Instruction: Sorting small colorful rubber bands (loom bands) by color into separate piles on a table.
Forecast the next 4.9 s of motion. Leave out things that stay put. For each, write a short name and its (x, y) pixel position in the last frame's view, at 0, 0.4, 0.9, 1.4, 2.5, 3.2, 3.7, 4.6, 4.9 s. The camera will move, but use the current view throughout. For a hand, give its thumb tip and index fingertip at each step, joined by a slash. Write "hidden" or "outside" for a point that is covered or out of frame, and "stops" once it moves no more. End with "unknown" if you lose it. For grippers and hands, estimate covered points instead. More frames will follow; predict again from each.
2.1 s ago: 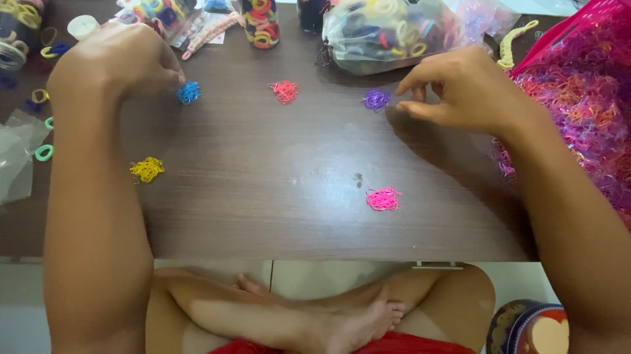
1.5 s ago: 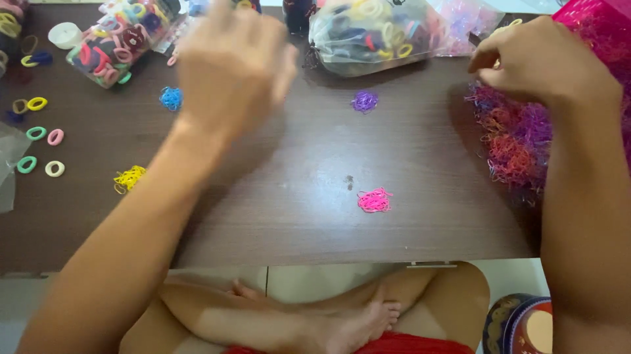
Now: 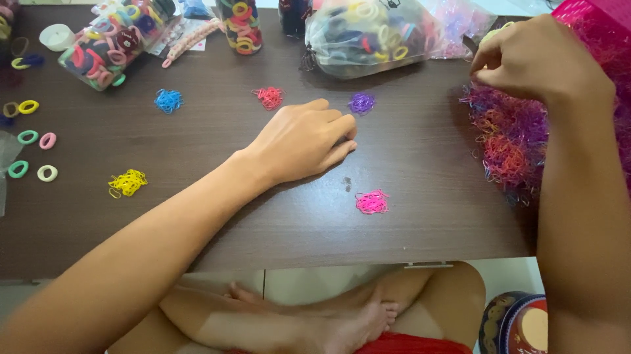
left hand: (351, 142)/(343, 134) (350, 143)/(343, 135) (352, 139)/(348, 125) (350, 117)/(340, 112) (273, 64)/(264, 58) (323, 102)/(319, 95) (352, 150)/(344, 143) stops
right hand: (487, 77)/(480, 70) (480, 84)/(472, 79) (444, 84)/(431, 64) (378, 129)/(371, 106) (490, 66)/(482, 55) (470, 92)/(468, 90) (387, 95)/(386, 89) (507, 74)/(492, 63) (497, 82)/(488, 74)

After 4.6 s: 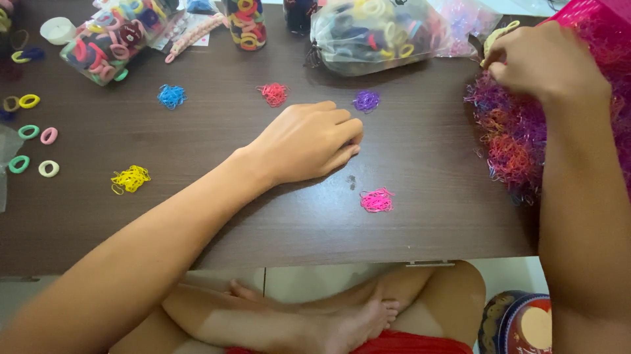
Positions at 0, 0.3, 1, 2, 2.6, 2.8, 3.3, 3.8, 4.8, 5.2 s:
small yellow rubber band: hidden hidden hidden (365, 118) (305, 95) (165, 121) (127, 171) hidden hidden hidden
small purple rubber band: hidden hidden hidden (367, 115) (364, 105) (366, 103) (366, 101) hidden hidden hidden
left hand: (353, 146)/(346, 141) (352, 147)/(346, 141) (353, 148)/(345, 142) (357, 115)/(355, 109) (289, 100)/(291, 89) (156, 126)/(156, 116) (111, 175)/(115, 168) (108, 173)/(110, 162) (379, 147)/(377, 144) (379, 145)/(376, 143)
right hand: (509, 73)/(494, 63) (498, 81)/(490, 73) (512, 77)/(495, 67) (370, 124)/(372, 116) (371, 116)/(370, 101) (374, 109)/(372, 98) (375, 105)/(373, 95) (472, 44)/(470, 35) (493, 96)/(485, 88) (466, 87)/(468, 80)

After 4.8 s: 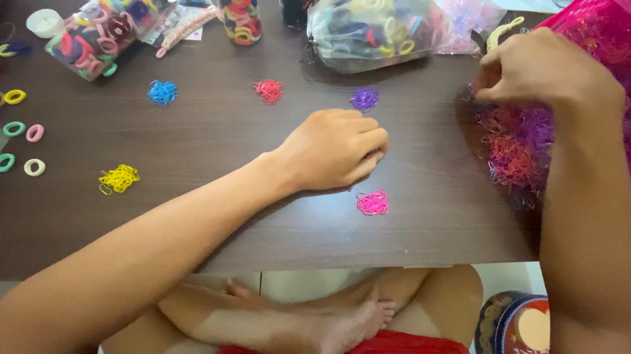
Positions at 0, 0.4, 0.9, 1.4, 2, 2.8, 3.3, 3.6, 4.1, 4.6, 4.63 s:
small pink rubber band: hidden hidden (447, 81) (418, 125) (391, 184) hidden hidden hidden hidden hidden hidden
small blue rubber band: hidden hidden hidden hidden hidden hidden hidden hidden (384, 95) (366, 104) (365, 103)
left hand: (375, 150)/(373, 147) (376, 149)/(373, 146) (372, 150)/(371, 148) (369, 140)/(372, 134) (373, 158)/(374, 145) (383, 181)/(375, 148) (383, 179)/(375, 149) (383, 179)/(375, 148) (372, 105)/(358, 92) (358, 101)/(352, 96) (356, 101)/(352, 96)
right hand: (493, 95)/(485, 87) (466, 86)/(468, 78) (464, 79)/(462, 69) (429, 124)/(425, 119) (404, 176)/(397, 176) (470, 69)/(455, 59) (457, 84)/(448, 70) (457, 87)/(452, 73) (399, 97)/(395, 88) (375, 101)/(376, 95) (375, 101)/(377, 96)

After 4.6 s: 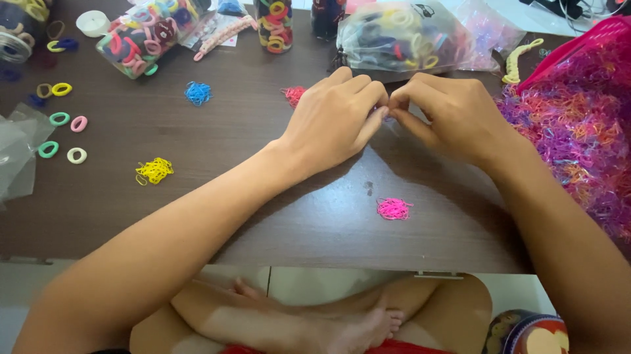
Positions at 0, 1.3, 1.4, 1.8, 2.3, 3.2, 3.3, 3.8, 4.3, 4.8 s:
left hand: (380, 107)/(377, 102) (199, 60)/(180, 44) (216, 45)/(200, 25) (345, 50)/(341, 41) (387, 159)/(364, 159) (388, 159)/(362, 159) (388, 159)/(363, 159) (389, 158)/(371, 149) (383, 129)/(380, 116) (282, 65)/(279, 57)
right hand: (397, 109)/(399, 104) (412, 104)/(413, 84) (428, 90)/(431, 73) (503, 79)/(493, 70) (510, 90)/(498, 82) (497, 96)/(489, 89) (495, 99)/(489, 90) (482, 92)/(472, 81) (400, 124)/(400, 119) (417, 107)/(413, 92)

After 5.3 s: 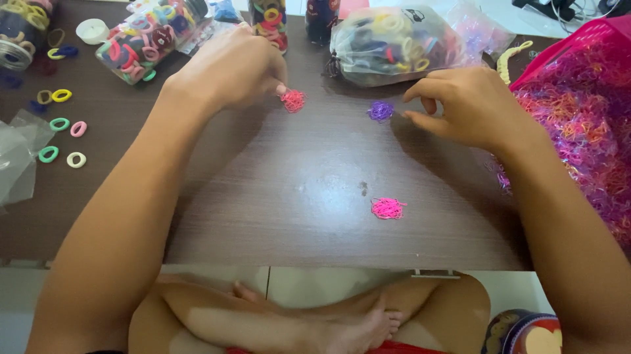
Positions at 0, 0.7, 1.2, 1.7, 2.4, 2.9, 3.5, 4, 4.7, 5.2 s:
left hand: (276, 88)/(277, 82) (309, 97)/(283, 76) (303, 92)/(291, 80) (299, 96)/(292, 82) (295, 115)/(292, 88) (335, 73)/(319, 49) (365, 155)/(339, 152) stops
right hand: (414, 112)/(412, 99) (468, 75)/(466, 62) (456, 87)/(453, 74) (455, 90)/(450, 73) (451, 92)/(448, 76) (509, 84)/(488, 77) (486, 105)/(483, 97) (497, 97)/(487, 90) (408, 109)/(406, 98) (501, 99)/(489, 91)

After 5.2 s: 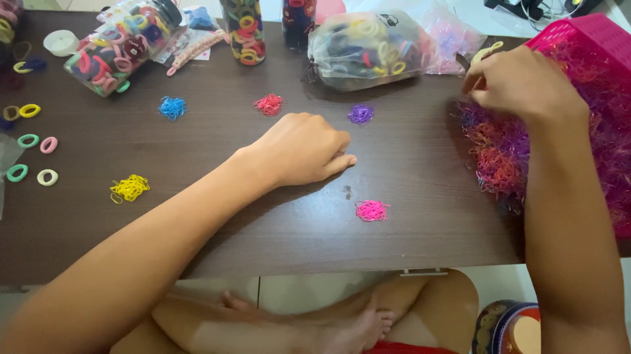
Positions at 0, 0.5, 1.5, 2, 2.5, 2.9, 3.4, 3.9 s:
small yellow rubber band: hidden hidden (471, 83) (368, 130) (360, 138) (161, 93) (117, 194) hidden
left hand: (346, 159)/(323, 155) (346, 159)/(323, 155) (348, 158)/(324, 154) (359, 144)/(352, 125) (355, 134)/(340, 135) (157, 99)/(157, 90) (111, 201)/(113, 189) (138, 227)/(121, 200)
right hand: (480, 96)/(468, 88) (500, 97)/(490, 90) (488, 81)/(479, 75) (377, 139)/(378, 132) (367, 139)/(366, 132) (386, 106)/(382, 92) (392, 105)/(392, 97) (417, 101)/(418, 94)

